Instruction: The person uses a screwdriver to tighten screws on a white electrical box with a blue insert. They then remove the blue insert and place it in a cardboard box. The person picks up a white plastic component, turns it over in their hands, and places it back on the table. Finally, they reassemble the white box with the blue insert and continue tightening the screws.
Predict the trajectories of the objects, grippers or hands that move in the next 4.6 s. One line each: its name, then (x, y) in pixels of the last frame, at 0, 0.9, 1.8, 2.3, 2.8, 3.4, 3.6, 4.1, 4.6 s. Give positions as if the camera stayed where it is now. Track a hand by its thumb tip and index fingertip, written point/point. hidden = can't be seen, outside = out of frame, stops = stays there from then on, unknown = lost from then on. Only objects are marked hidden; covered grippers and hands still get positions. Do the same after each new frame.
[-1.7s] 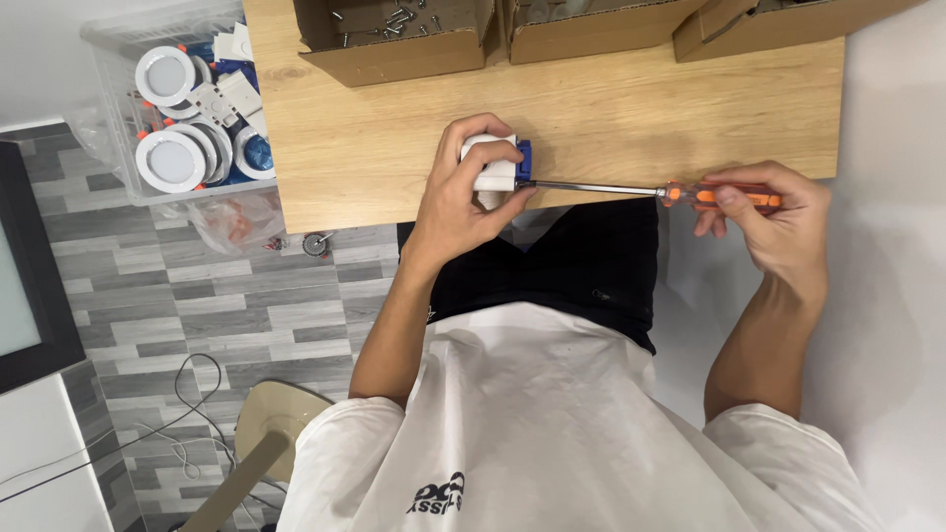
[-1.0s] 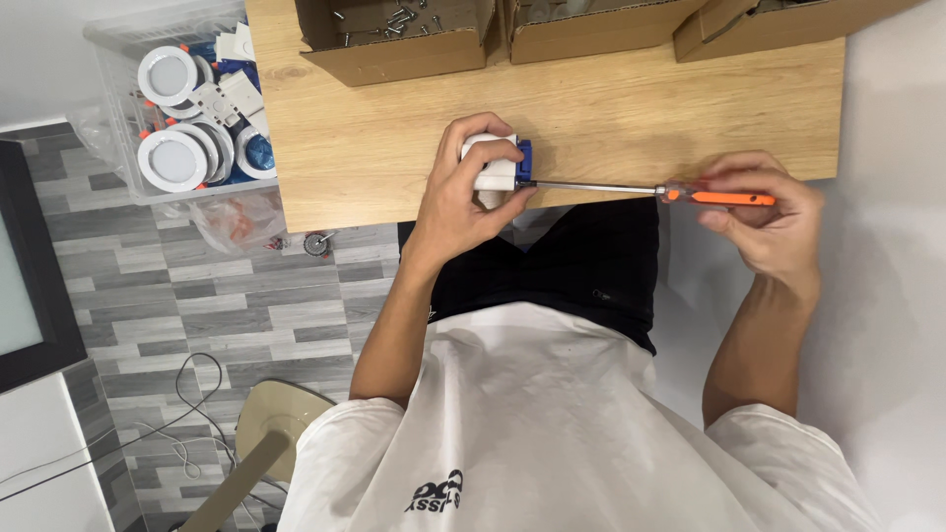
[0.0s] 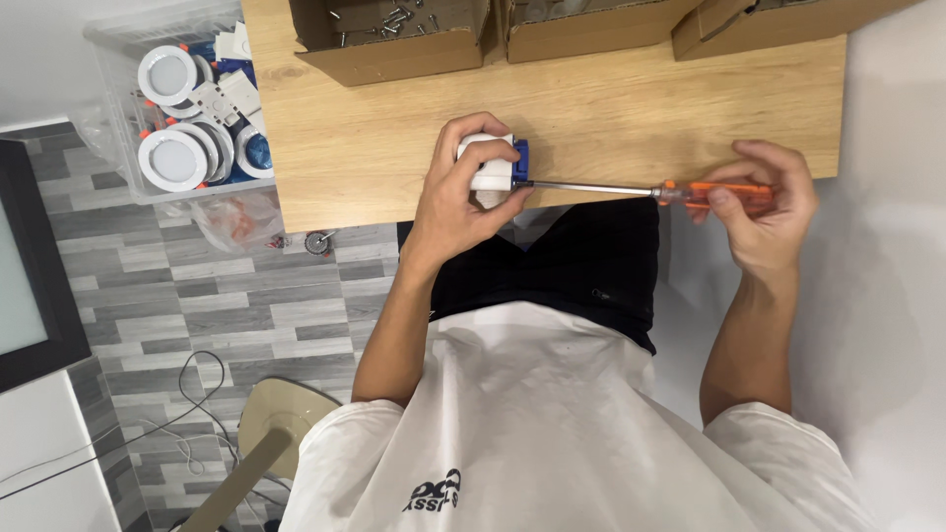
left hand: (531, 185)/(515, 155) (533, 184)/(516, 156) (520, 187)/(516, 158) (513, 192)/(516, 157) stops
right hand: (713, 185)/(736, 153) (698, 208)/(723, 187) (714, 174)/(704, 179) (693, 208)/(711, 176) (704, 206)/(722, 191) (712, 205)/(727, 189) (699, 219)/(720, 183) (714, 202)/(732, 180) (718, 185)/(722, 179)

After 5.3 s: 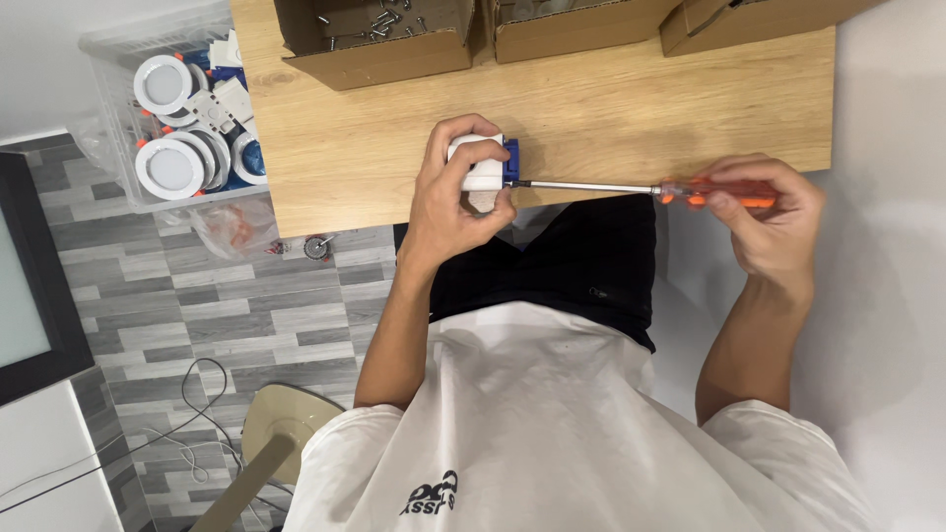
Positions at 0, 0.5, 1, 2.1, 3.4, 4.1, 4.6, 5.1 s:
orange-handled screwdriver: (655, 191) (656, 191) (659, 191) (694, 191) (668, 194) (653, 197) stops
small metal screw: (510, 183) (512, 183) (514, 184) outside hidden hidden hidden hidden
left hand: (502, 189)/(505, 157) (505, 190)/(506, 158) (510, 186)/(506, 158) outside/(314, 9) (531, 203)/(499, 174) (534, 209)/(508, 170) stops
right hand: (708, 193)/(716, 179) (718, 185)/(725, 172) (715, 188)/(713, 182) (761, 213)/(764, 194) (756, 196)/(755, 188) (733, 196)/(726, 188) (706, 220)/(723, 210) (709, 198)/(709, 189)

